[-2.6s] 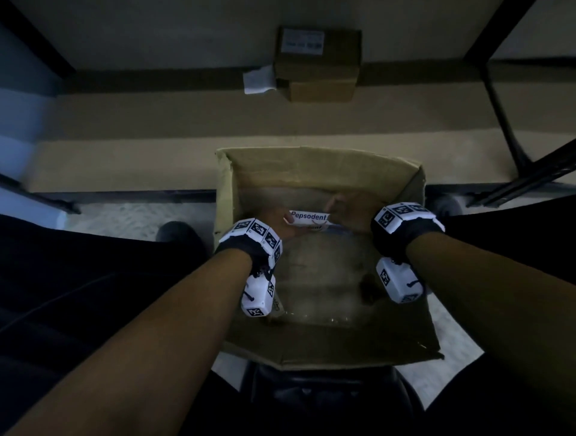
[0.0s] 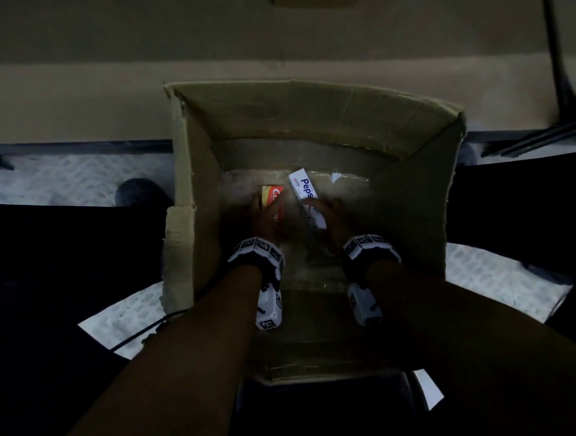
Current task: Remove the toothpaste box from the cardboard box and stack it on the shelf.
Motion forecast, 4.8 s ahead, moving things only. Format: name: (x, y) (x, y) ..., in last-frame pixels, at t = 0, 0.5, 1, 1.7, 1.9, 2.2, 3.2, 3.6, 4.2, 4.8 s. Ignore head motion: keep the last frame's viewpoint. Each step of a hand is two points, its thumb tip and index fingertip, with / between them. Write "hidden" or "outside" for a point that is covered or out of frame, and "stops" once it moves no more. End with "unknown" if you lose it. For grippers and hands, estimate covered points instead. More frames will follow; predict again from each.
red and gold Colgate box: (272, 205) (277, 208) (282, 211) (291, 204) (295, 192) (293, 182) hidden hidden hidden hidden
white and blue Pepsodent box: (309, 200) (310, 210) (313, 215) (328, 206) (334, 194) (347, 190) hidden hidden hidden hidden
right hand: (300, 229)/(303, 198) (312, 232)/(308, 206) (309, 222)/(305, 203) (324, 224)/(315, 188) (333, 214)/(322, 174) (349, 212)/(335, 165) unknown

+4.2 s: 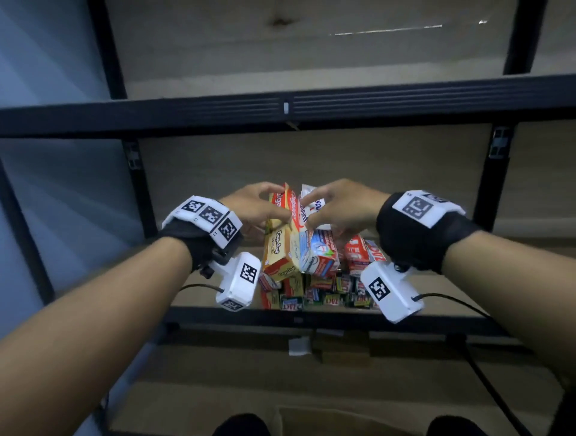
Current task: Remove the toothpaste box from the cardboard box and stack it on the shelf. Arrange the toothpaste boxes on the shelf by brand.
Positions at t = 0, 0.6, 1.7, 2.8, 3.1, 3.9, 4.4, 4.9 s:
red and gold Colgate box: (283, 238) (273, 236) (269, 251) (227, 298) (227, 298) (227, 298) (227, 298) hidden
white and blue Pepsodent box: (317, 234) (300, 237) (294, 248) hidden hidden hidden (299, 247) (299, 247)
white and red Pepsodent box: (324, 252) (324, 252) (324, 252) (327, 250) (327, 255) (329, 250) (338, 248) (369, 242)
white and red Pepsodent box: (356, 252) hidden hidden (359, 243) (358, 245) (376, 235) (379, 234) (409, 234)
left hand: (292, 223)/(289, 193) (286, 221)/(278, 206) (285, 234)/(281, 230) (333, 242)/(329, 234) (345, 254)/(336, 238) (312, 272)/(341, 250) (328, 253)/(347, 239) (360, 246)/(370, 240)
right hand: (307, 227)/(300, 205) (296, 228)/(290, 218) (301, 232)/(299, 229) (361, 239)/(365, 236) (343, 246)/(350, 236) (372, 239)/(371, 231) (374, 249)/(377, 238) (405, 244)/(400, 235)

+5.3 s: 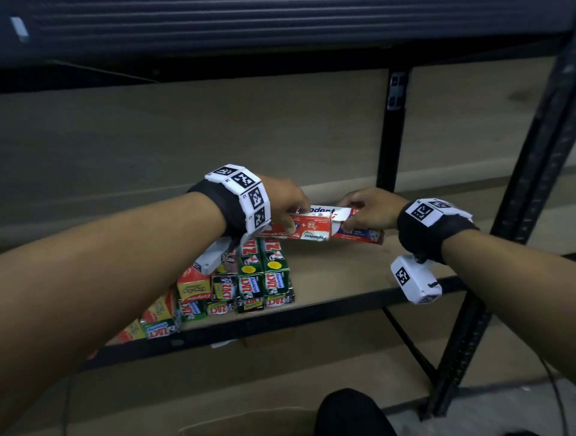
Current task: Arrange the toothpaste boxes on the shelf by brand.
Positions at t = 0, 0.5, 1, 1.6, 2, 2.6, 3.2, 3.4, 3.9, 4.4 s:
white and red Pepsodent box: (297, 227) (358, 226) (370, 262) (360, 264) (364, 272) (377, 260) (372, 250) (368, 238) (375, 224) (385, 257)
white and red Pepsodent box: (340, 224) (386, 238) (397, 233) (383, 235) stops
left hand: (297, 227)/(301, 216) (367, 227)/(370, 215) (376, 257)/(377, 242) (342, 266)/(338, 252) (329, 286)/(327, 269) (341, 274)/(341, 249) (372, 261)/(363, 247) (372, 243)/(366, 229) (381, 214)/(366, 191) (353, 266)/(356, 241)
right hand: (344, 226)/(336, 212) (382, 238)/(376, 227) (390, 241)/(381, 231) (388, 259)/(383, 252) (395, 274)/(383, 257) (408, 279)/(408, 254) (402, 253)/(392, 220) (392, 246)/(393, 208) (389, 254)/(388, 239) (409, 259)/(397, 243)

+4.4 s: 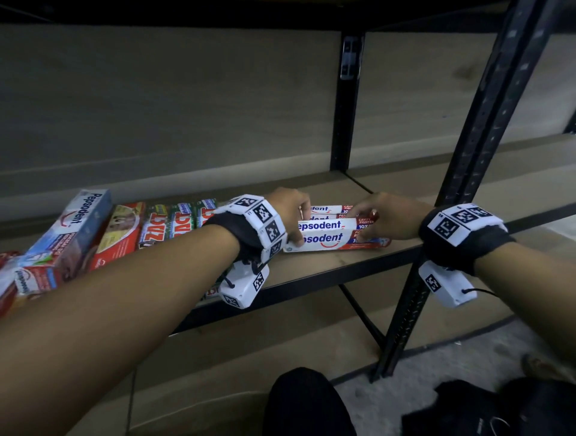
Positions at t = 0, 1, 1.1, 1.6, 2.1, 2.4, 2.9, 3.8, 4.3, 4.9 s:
white and red Pepsodent box: (335, 236) (336, 236) (336, 236) (334, 237) (329, 229) (324, 225) (323, 223) (332, 216) stops
pair of green Zact boxes: (193, 217) (193, 217) (193, 217) (193, 217) (193, 217) (193, 217) (193, 217) (193, 217) (204, 247) (204, 246)
left hand: (301, 247)/(305, 220) (299, 202)/(300, 199) (300, 205)/(301, 202) (320, 245)/(320, 229) (313, 248)/(303, 229) (308, 243)/(298, 226) (300, 237)/(289, 224) (234, 240)/(227, 222) (186, 299)/(204, 222) (185, 288)/(198, 227)
right hand: (358, 236)/(346, 220) (358, 212)/(346, 210) (360, 214)/(347, 210) (370, 241)/(348, 212) (373, 229)/(343, 202) (366, 225)/(337, 198) (366, 224)/(337, 197) (261, 230)/(249, 207) (208, 282)/(197, 233) (205, 284)/(202, 244)

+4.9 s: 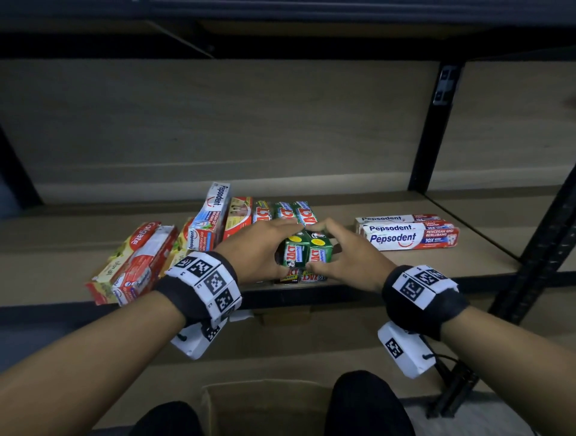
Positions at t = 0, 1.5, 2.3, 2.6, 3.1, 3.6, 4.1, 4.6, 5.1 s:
white and blue Pepsodent box: (209, 217) (209, 217) (209, 217) (209, 217) (209, 217) (209, 217) (209, 217) (210, 219) (191, 220)
white and red Pepsodent box: (146, 263) (146, 263) (146, 263) (146, 263) (146, 263) (146, 263) (134, 268) (145, 264) (148, 278)
pair of green Zact boxes: (301, 238) (215, 186) (91, 225) (66, 240) (59, 250) (61, 253) (54, 240) stops
left hand: (290, 268)/(305, 220) (202, 205)/(200, 177) (84, 247)/(80, 223) (60, 262)/(51, 240) (55, 268)/(46, 250) (65, 273)/(71, 255) (129, 261)/(139, 249) (115, 317)/(156, 276) (140, 302)/(161, 278)
right hand: (307, 268)/(308, 235) (216, 208)/(230, 187) (95, 245)/(97, 228) (66, 263)/(72, 246) (63, 279)/(68, 276) (62, 264)/(67, 269) (146, 216)/(147, 210) (186, 222)/(195, 218) (193, 230)/(183, 217)

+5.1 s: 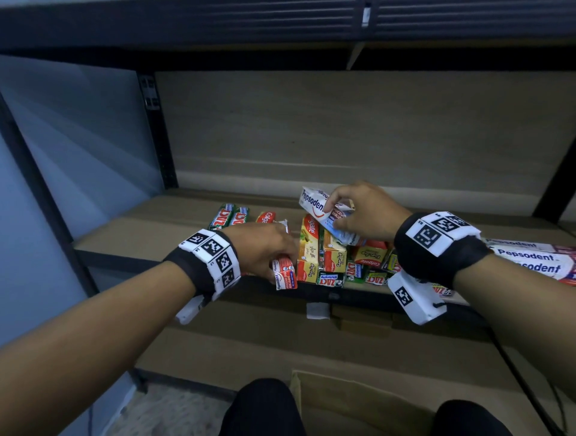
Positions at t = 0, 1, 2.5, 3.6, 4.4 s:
white and blue Pepsodent box: (328, 216) (343, 216) (384, 212) (384, 212) hidden
white and red Pepsodent box: (284, 261) (309, 219) (375, 229) (394, 182) (381, 211)
left hand: (279, 280)/(294, 263) (297, 221)/(310, 202) (347, 231)/(348, 217) (386, 198)/(381, 170) (339, 220)/(333, 196)
right hand: (332, 225)/(326, 212) (356, 213)/(354, 207) (413, 197)/(400, 200) (387, 198)/(394, 165) (401, 220)/(395, 198)

